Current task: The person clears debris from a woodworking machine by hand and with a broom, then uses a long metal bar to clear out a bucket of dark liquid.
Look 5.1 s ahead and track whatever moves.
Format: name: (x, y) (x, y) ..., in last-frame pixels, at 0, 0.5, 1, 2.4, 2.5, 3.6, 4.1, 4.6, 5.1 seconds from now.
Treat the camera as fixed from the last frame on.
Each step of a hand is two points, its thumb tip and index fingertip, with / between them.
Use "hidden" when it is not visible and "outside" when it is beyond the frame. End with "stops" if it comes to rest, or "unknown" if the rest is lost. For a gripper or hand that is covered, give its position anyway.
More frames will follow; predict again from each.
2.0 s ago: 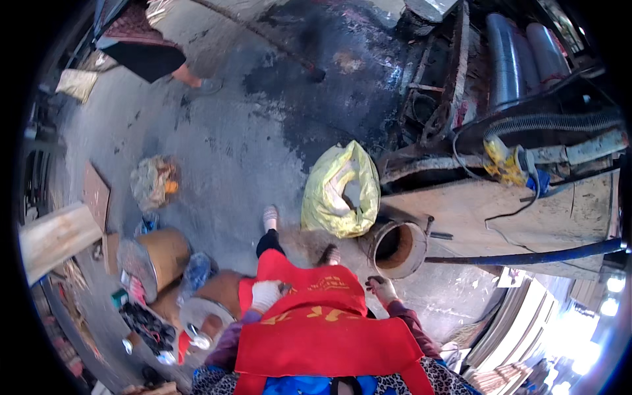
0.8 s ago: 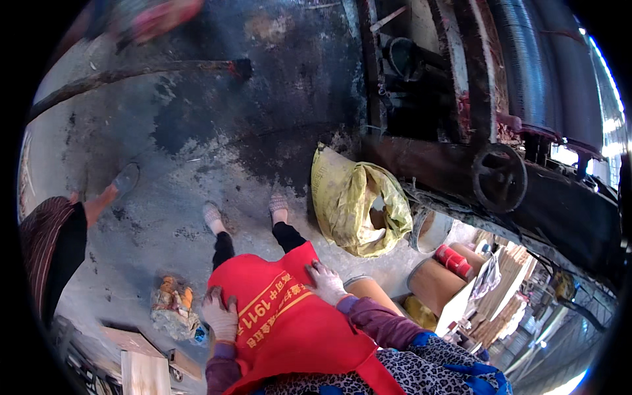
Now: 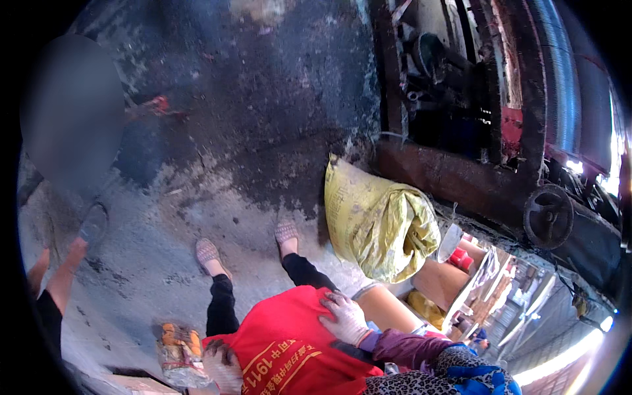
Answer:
left hand: (230, 353)/(227, 348) (221, 345)/(215, 343) (260, 375)/(237, 357) (350, 368)/(316, 370) (363, 358)/(328, 361) (478, 258)/(478, 252) (501, 227)/(498, 226) (520, 194)/(516, 190) (521, 188)/(517, 185)
right hand: (325, 318)/(326, 302) (322, 325)/(321, 322) (378, 354)/(376, 340) (365, 371)/(359, 369) (370, 366)/(364, 364) (452, 323)/(449, 321) (510, 260)/(509, 258) (497, 249)/(496, 248) (514, 218)/(513, 219)

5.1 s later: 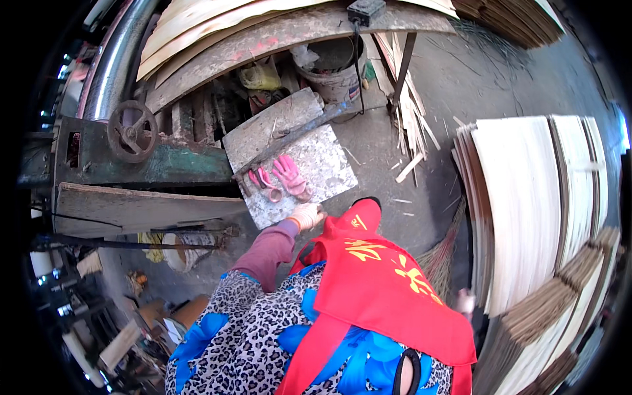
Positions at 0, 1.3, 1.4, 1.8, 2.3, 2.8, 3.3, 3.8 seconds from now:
left hand: (330, 212)/(325, 209) outside (388, 2)/outside (392, 8)/outside (403, 11)/outside outside (348, 4)/(348, 16) (340, 17)/(338, 23)
right hand: (464, 294)/(464, 296) (523, 88)/(522, 92) (525, 67)/(522, 68) (490, 24)/(487, 25) outside outside (436, 13)/(434, 15) (436, 16)/(435, 18)

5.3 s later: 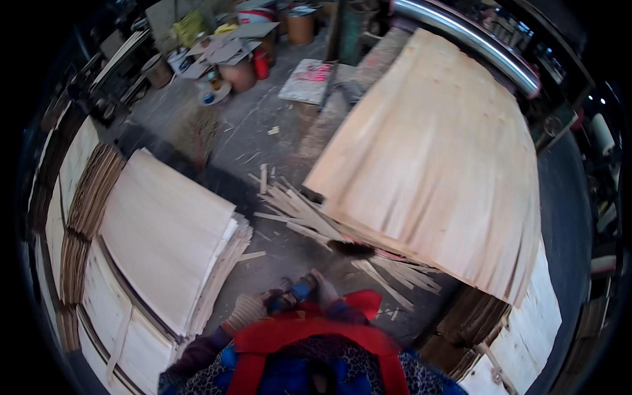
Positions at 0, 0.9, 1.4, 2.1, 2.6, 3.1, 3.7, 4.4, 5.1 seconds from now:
short straw broom with blue-wrapped handle: (316, 276) (198, 82) (204, 22) outside outside outside outside outside (263, 0)
long blue-wrapped metal pole: hidden outside outside outside outside outside outside outside (238, 15)
left hand: (281, 313)/(281, 293) (211, 123)/(192, 98) (213, 50)/(209, 42) (247, 6)/(244, 7) (274, 6)/(273, 6) outside outside outside (260, 2)/(254, 4)
right hand: (314, 273)/(306, 274) (226, 119)/(221, 125) (250, 77)/(239, 85) (304, 37)/(300, 39) (334, 4)/(334, 8) (362, 0)/(368, 3) outside outside (242, 4)/(241, 5)

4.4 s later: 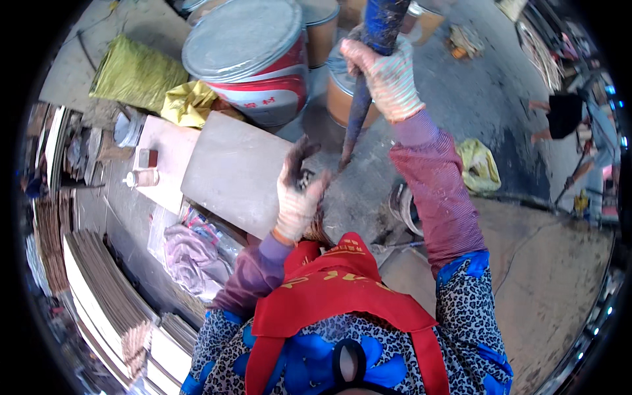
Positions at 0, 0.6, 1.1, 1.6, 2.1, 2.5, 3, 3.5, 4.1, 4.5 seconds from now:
short straw broom with blue-wrapped handle: (312, 209) (254, 216) (250, 213) (254, 226) (249, 236) (258, 230) (270, 227) (282, 222) (306, 212) (324, 215)
long blue-wrapped metal pole: (367, 79) (187, 171) (211, 197) (244, 141) stops
short blue-wrapped metal bar: (400, 245) (400, 245) (400, 245) (400, 245) (400, 245) (455, 219) (432, 239) (434, 244) (410, 222) (410, 222)
left hand: (326, 173)/(305, 140) (239, 216)/(217, 200) (208, 205)/(206, 203) (174, 197)/(183, 197) (164, 187)/(168, 184) (180, 178)/(180, 170) (198, 179)/(198, 176) (215, 171)/(216, 168) (266, 162)/(255, 148) (293, 159)/(283, 145)
right hand: (341, 46)/(345, 47) (174, 180)/(176, 167) (202, 211)/(191, 199) (342, 184)/(345, 183) (442, 240)/(448, 236) (448, 244)/(449, 245) (453, 297)/(454, 298) (418, 306)/(417, 310) (407, 253)/(409, 256) (416, 268)/(418, 265)

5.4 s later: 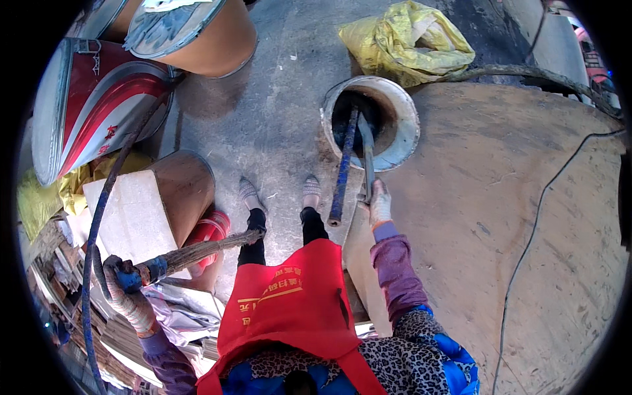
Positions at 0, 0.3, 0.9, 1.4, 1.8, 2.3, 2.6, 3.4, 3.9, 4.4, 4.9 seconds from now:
short straw broom with blue-wrapped handle: (193, 254) (170, 253) (151, 263) (140, 263) (170, 247) (178, 238) (246, 347) outside outside outside outside
small grey metal scraper: (368, 158) (188, 130) (188, 130) (188, 130) (188, 130) (188, 130) (188, 130) hidden hidden hidden hidden
stained white bucket: (369, 123) (365, 124) (341, 114) (219, 115) (174, 108) (180, 114) (180, 114) (180, 114) hidden hidden hidden
large worn plywood board: (499, 222) (499, 222) (499, 222) (499, 222) (499, 222) (499, 222) (499, 222) (499, 222) (499, 222) (499, 222) (519, 269)
thin black cable: (535, 215) (535, 215) (535, 215) (535, 215) (535, 215) (535, 215) (535, 215) (475, 267) (495, 270) (574, 309) hidden
left hand: (105, 270)/(99, 251) (109, 271)/(99, 249) (106, 295)/(103, 279) (104, 301)/(103, 286) (103, 292)/(103, 281) (114, 282)/(102, 249) (210, 381)/(180, 258) (476, 297)/(500, 277) (509, 265)/(515, 254) unknown
right hand: (379, 180)/(371, 181) (387, 168)/(372, 172) (357, 145)/(351, 144) (273, 142)/(273, 141) (210, 137)/(212, 135) (293, 181)/(295, 176) (272, 282)/(296, 219) outside outside outside outside

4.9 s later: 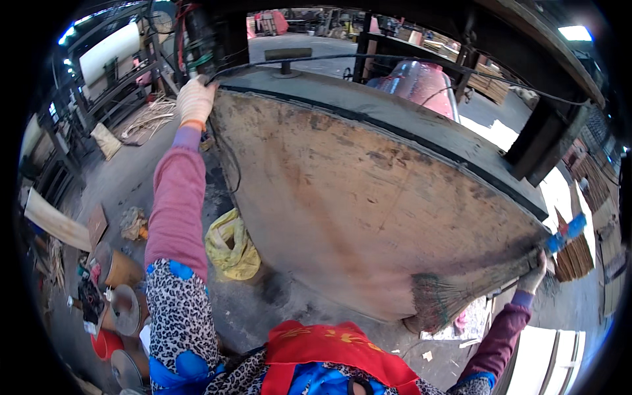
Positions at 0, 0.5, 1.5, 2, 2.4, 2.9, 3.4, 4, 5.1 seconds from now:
short straw broom with blue-wrapped handle: (489, 279) (490, 320) (491, 324) (478, 348) (483, 341) outside (489, 385) (528, 366) (479, 340)
large worn plywood board: (351, 202) (336, 232) (288, 208) (347, 247) (376, 264) (435, 322) (464, 314) (501, 324) (499, 291)
thin black cable: (346, 56) (337, 49) (377, 212) stops
left hand: (216, 82)/(207, 79) (218, 82)/(211, 65) (165, 110)/(178, 103) (142, 122)/(142, 119) unknown
right hand: (543, 255)/(539, 247) (551, 308)/(548, 296) (557, 308)/(553, 298) (547, 333)/(545, 319) (545, 330)/(545, 323) (540, 393)/(544, 377) (553, 374)/(555, 362) (581, 342)/(580, 336) (498, 327)/(499, 325)

